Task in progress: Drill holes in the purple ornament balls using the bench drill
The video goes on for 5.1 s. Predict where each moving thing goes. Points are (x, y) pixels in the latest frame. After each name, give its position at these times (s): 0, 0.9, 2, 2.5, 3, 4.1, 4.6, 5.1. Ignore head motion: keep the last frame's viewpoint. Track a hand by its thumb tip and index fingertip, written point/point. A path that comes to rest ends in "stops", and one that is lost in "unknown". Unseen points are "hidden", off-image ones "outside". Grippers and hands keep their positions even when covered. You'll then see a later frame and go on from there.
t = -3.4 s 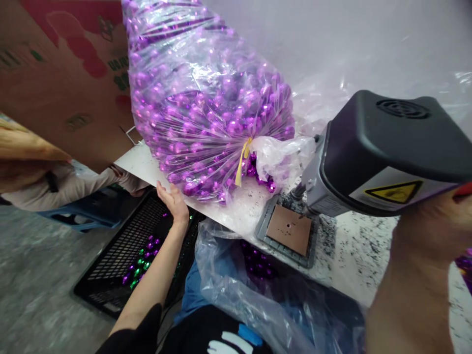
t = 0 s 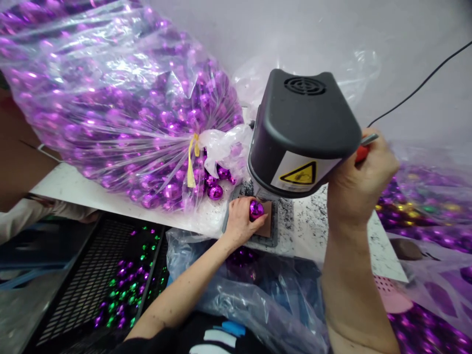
drill feed lever with red grip: (363, 150) (331, 233) (365, 142) (365, 145) (368, 148) (369, 145) (344, 218) (321, 227)
purple ornament ball: (215, 192) (215, 192) (215, 192) (215, 190) (237, 205) (256, 209) stops
left hand: (263, 213)/(257, 204) (264, 216)/(259, 206) (260, 219)/(253, 206) (218, 204)/(223, 190) (234, 201)/(237, 196) (263, 214)/(257, 203) (261, 216)/(258, 204) (264, 218)/(259, 204)
right hand: (342, 126)/(335, 150) (309, 218)/(306, 214) (357, 128)/(338, 153) (351, 125)/(339, 152) (350, 125)/(336, 151) (357, 123)/(334, 150) (324, 208)/(322, 198) (310, 221)/(309, 214)

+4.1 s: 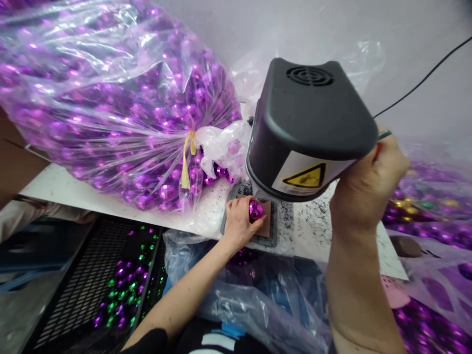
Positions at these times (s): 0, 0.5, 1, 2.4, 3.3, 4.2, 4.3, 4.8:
drill feed lever with red grip: (378, 144) (349, 222) (323, 230) (375, 141) (372, 141) (375, 141) stops
purple ornament ball: (255, 209) (257, 212) (257, 212) (247, 238) hidden hidden hidden hidden
purple ornament ball: hidden hidden hidden hidden (226, 203) (239, 211) (243, 211) (253, 209)
left hand: (262, 214)/(256, 203) (260, 216)/(257, 204) (263, 218)/(258, 204) (261, 251)/(250, 226) (222, 196)/(224, 191) (248, 214)/(240, 202) (252, 215)/(245, 201) (263, 216)/(257, 200)
right hand: (366, 120)/(337, 149) (327, 211)/(325, 201) (312, 223)/(310, 216) (361, 124)/(344, 156) (357, 125)/(335, 149) (365, 124)/(339, 152) (368, 125)/(339, 151) (367, 125)/(336, 147)

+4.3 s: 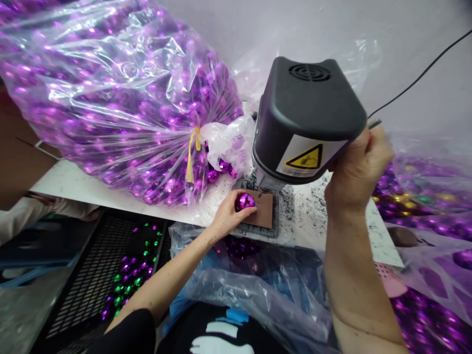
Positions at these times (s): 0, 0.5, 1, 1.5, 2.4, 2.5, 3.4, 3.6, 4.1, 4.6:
drill feed lever with red grip: (369, 129) (370, 130) (376, 128) (376, 127) (372, 128) (373, 128) (372, 131) (369, 164) (342, 208) (325, 219)
purple ornament ball: (246, 204) (255, 202) (257, 202) (254, 202) (257, 203) stops
left hand: (255, 207)/(248, 194) (265, 209)/(259, 194) (265, 212)/(257, 193) (263, 211)/(254, 193) (263, 211)/(259, 195) stops
right hand: (361, 114)/(337, 141) (360, 115)/(334, 138) (364, 118)/(333, 137) (363, 122)/(335, 137) (362, 120)/(334, 137) (361, 119)/(333, 137) (354, 116)/(331, 139) (345, 152)/(335, 167) (317, 197)/(314, 195) (310, 205)/(308, 200)

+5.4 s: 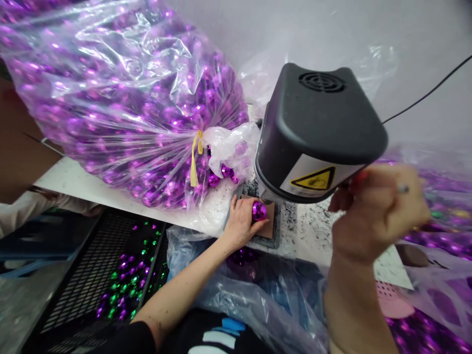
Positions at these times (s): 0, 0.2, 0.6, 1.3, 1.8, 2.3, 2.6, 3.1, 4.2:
drill feed lever with red grip: (365, 179) (386, 145) (383, 147) (386, 147) (384, 146) (385, 147) (389, 145) (368, 206) (330, 232)
purple ornament ball: (259, 210) (251, 221) hidden hidden hidden hidden hidden hidden hidden
purple ornament ball: hidden hidden (212, 183) (235, 208) (253, 210) (259, 210) stops
left hand: (266, 217)/(260, 201) (260, 232)/(254, 212) (227, 205)/(229, 194) (239, 208)/(238, 197) (259, 216)/(256, 200) (266, 215)/(259, 203) stops
right hand: (368, 175)/(335, 174) (388, 126)/(352, 156) (378, 128)/(350, 156) (384, 129)/(350, 153) (376, 129)/(350, 155) (380, 128)/(352, 157) (391, 133)/(349, 157) (362, 190)/(343, 188) (313, 225)/(314, 218)

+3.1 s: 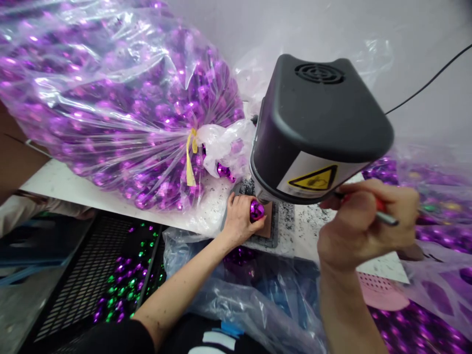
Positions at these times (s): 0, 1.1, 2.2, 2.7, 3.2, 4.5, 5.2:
drill feed lever with red grip: (369, 205) (329, 231) (387, 142) (387, 142) (385, 139) (391, 140) (352, 221)
purple ornament ball: (257, 210) (257, 210) (252, 222) hidden hidden hidden hidden
purple ornament ball: hidden hidden hidden (230, 177) (226, 183) (256, 212) (256, 209)
left hand: (261, 215)/(257, 202) (261, 214)/(257, 202) (261, 227)/(255, 210) (229, 182)/(235, 174) (231, 189)/(227, 175) (263, 219)/(257, 201) (261, 215)/(256, 202)
right hand: (362, 188)/(342, 186) (311, 225)/(312, 217) (372, 119)/(347, 157) (370, 123)/(350, 157) (371, 122)/(345, 151) (372, 122)/(351, 160) (337, 208)/(331, 201)

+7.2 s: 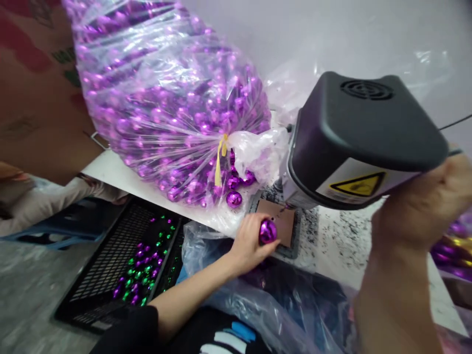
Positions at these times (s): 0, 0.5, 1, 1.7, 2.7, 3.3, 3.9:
drill feed lever with red grip: (446, 157) (424, 152) (431, 152) (436, 151) (429, 151) (427, 198) (382, 233)
purple ornament ball: (234, 200) (228, 198) (244, 213) (259, 213) (274, 214) stops
left hand: (273, 238)/(267, 218) (236, 210)/(239, 196) (241, 206)/(249, 204) (259, 218)/(256, 204) (280, 224)/(278, 207) (279, 220)/(274, 206) (278, 220)/(273, 206)
right hand: (424, 132)/(380, 165) (413, 136)/(386, 171) (419, 135)/(386, 165) (415, 136)/(384, 165) (421, 139)/(379, 162) (394, 181)/(376, 190) (360, 217)/(348, 216)

